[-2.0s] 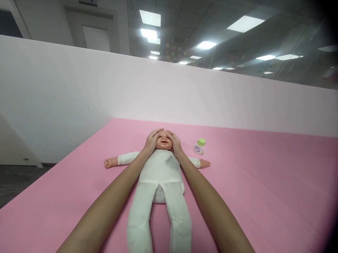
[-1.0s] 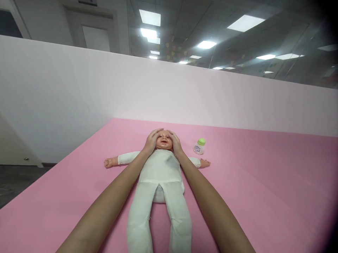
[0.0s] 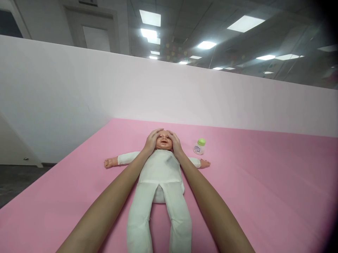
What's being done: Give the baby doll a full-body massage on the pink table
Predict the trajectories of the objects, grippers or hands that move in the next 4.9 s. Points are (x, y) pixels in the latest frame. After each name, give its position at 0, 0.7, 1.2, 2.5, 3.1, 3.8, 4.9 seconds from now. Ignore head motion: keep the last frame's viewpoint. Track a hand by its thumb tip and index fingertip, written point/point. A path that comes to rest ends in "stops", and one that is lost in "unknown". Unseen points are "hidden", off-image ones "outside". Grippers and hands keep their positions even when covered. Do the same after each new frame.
left hand: (159, 133)/(163, 130) (161, 134)/(164, 130) (162, 135)/(164, 130) (163, 148)/(162, 133) stops
right hand: (168, 134)/(167, 131) (169, 135)/(167, 131) (170, 136)/(169, 131) (168, 146)/(169, 134) stops

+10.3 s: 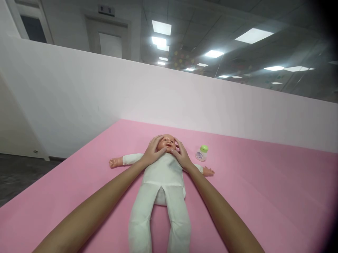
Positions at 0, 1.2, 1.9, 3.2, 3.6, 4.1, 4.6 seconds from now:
baby doll in a white suit: (164, 176) (164, 176) (162, 170) (160, 181) stops
left hand: (166, 148)/(165, 136) (166, 147)/(165, 136) (165, 146)/(162, 134) (158, 173)/(161, 155) (161, 176)/(163, 160) (161, 172)/(164, 163) (161, 171)/(165, 162)
right hand: (172, 149)/(174, 137) (171, 148)/(174, 137) (173, 146)/(174, 138) (160, 180)/(163, 157) (164, 180)/(163, 162) (166, 180)/(164, 164) (168, 177)/(167, 162)

